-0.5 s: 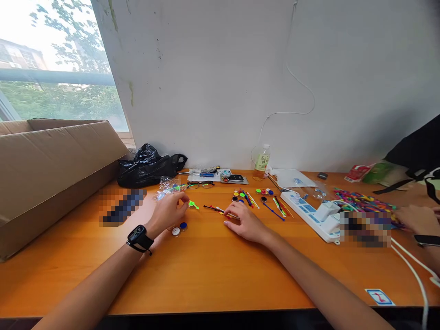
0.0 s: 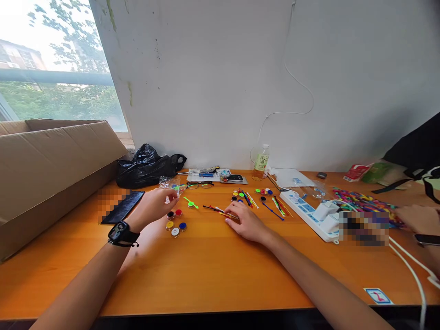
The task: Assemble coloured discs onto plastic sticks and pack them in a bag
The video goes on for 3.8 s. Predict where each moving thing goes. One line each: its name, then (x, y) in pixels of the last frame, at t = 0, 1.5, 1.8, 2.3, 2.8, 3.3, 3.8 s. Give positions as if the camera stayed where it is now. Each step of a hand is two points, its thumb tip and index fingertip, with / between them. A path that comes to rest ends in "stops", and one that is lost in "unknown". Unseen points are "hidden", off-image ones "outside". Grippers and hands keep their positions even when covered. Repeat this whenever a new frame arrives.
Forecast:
black disc: (170, 214) (218, 241) (217, 242) (214, 230) (213, 217) (214, 218) (216, 220)
black plastic stick: (214, 209) (213, 209) (222, 202) (231, 202) (227, 204) (231, 199) (226, 212)
left hand: (178, 199)/(175, 203) (216, 247)/(222, 244) (216, 249)/(218, 243) (215, 235)/(218, 231) (216, 223)/(215, 216) (218, 221)/(218, 218) (219, 223)/(221, 220)
right hand: (227, 219)/(225, 216) (221, 222)/(213, 213) (229, 207)/(226, 209) (234, 203)/(229, 202) (229, 205)/(230, 206) (232, 201)/(234, 207) (226, 210)/(227, 217)

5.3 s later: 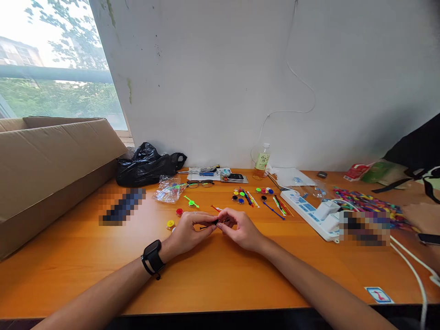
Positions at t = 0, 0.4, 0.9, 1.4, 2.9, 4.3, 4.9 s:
black disc: (215, 223) (214, 223) (214, 226) hidden (216, 223) (216, 234) (216, 234)
black plastic stick: (212, 224) (211, 224) (211, 227) (212, 230) (213, 224) (216, 232) (217, 233)
left hand: (218, 227)/(224, 221) (217, 228)/(223, 221) (214, 230)/(222, 224) (212, 232)/(223, 226) (219, 230)/(220, 223) (217, 240)/(216, 235) (219, 242)/(220, 225)
right hand: (217, 225)/(216, 223) (216, 225)/(217, 223) (216, 228)/(216, 225) (217, 231)/(216, 227) (221, 221)/(220, 217) (224, 211)/(227, 225) (224, 210)/(234, 234)

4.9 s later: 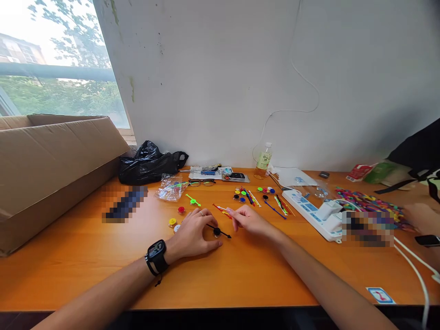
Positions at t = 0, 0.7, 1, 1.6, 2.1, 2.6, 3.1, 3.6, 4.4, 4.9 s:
green disc-and-stick spinner: (193, 201) (193, 201) (193, 201) (193, 201) (193, 201) (193, 201) (193, 201) (197, 201) (207, 222) (206, 216)
black disc: (217, 232) (218, 231) (218, 231) (218, 231) (218, 231) (219, 230) (223, 225) (222, 232) (215, 222) (212, 216)
black plastic stick: (219, 231) (218, 232) (218, 232) (219, 230) (219, 230) (221, 231) (221, 225) (222, 231) (215, 222) (212, 216)
left hand: (221, 240)/(221, 224) (222, 253)/(212, 237) (225, 257)/(215, 237) (223, 255)/(225, 212) (224, 250)/(225, 209) (218, 235)/(215, 239) (192, 204)/(199, 198) (196, 204)/(198, 200) (198, 218)/(200, 220) (200, 220)/(200, 223)
right hand: (225, 209)/(236, 232) (225, 213)/(229, 230) (222, 220)/(216, 220) (229, 208)/(235, 223) (234, 202)/(241, 220) (226, 225)/(216, 223) (217, 229)/(218, 229) (225, 240)/(220, 237) (221, 219)/(218, 222) (213, 221)/(213, 221)

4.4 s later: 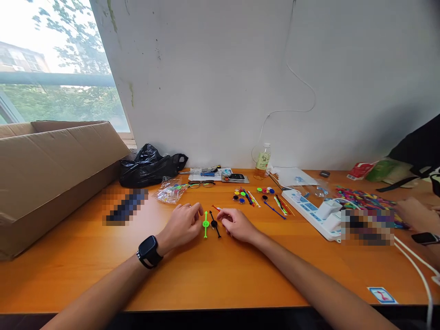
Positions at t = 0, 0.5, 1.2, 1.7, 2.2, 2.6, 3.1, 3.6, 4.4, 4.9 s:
red disc: hidden hidden hidden (193, 204) (223, 248) (220, 251) stops
white plastic stick: (227, 212) (227, 212) (227, 212) (226, 210) (225, 210) (225, 211) (226, 212) (226, 211) (214, 215) (214, 215)
left hand: (197, 220)/(199, 222) (199, 221)/(200, 224) (185, 210)/(187, 208) (199, 205)/(200, 206) (227, 256)/(230, 251) (225, 256)/(224, 259) (221, 240)/(213, 250) (218, 234)/(211, 245) (212, 219)/(216, 212) (211, 216)/(206, 227)
right hand: (220, 220)/(217, 223) (212, 223)/(213, 222) (230, 207)/(232, 207) (229, 210)/(227, 213) (230, 211)/(227, 212) (229, 212)/(229, 213) (229, 212)/(230, 214) (229, 212)/(230, 213) (221, 215)/(213, 212) (220, 220)/(211, 218)

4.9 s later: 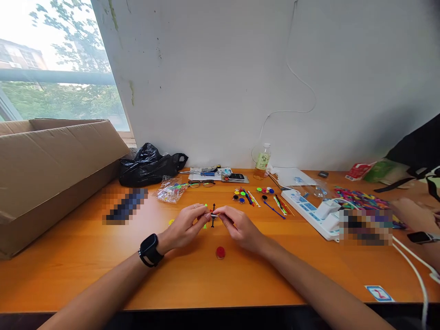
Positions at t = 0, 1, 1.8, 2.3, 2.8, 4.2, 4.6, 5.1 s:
red disc: (221, 252) (221, 252) (226, 231) (227, 229) stops
white plastic stick: (215, 214) (223, 213) (230, 225) (218, 219) (215, 216) (215, 239) stops
white disc: hidden (189, 230) (213, 246) stops
left hand: (212, 215)/(207, 227) (186, 234)/(189, 231) (211, 252)/(210, 250) (213, 220)/(211, 221) (210, 216)/(203, 225) (212, 240)/(202, 247) (211, 243)/(204, 248) (215, 245)/(205, 249)
right hand: (221, 219)/(212, 217) (227, 211)/(224, 215) (226, 234)/(225, 231) (224, 219)/(218, 218) (220, 218)/(224, 222) (215, 246)/(221, 246) (214, 248)/(221, 245) (214, 249)/(215, 240)

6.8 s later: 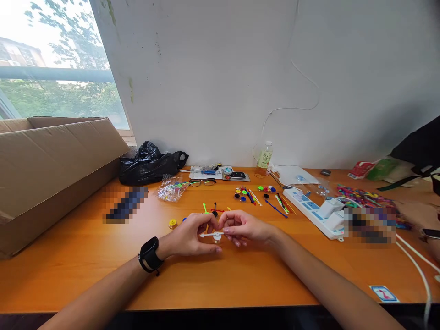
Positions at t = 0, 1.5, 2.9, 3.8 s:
white plastic stick: (214, 234) (208, 216) (213, 224) (199, 213)
white disc: (217, 237) (208, 215) (213, 222) (199, 213)
left hand: (223, 256)/(219, 235) (217, 222)/(207, 218) (220, 228)/(216, 219) (199, 220)/(200, 214)
right hand: (223, 233)/(221, 230) (234, 204)/(243, 228) (228, 209)/(225, 216) (224, 212)/(222, 222)

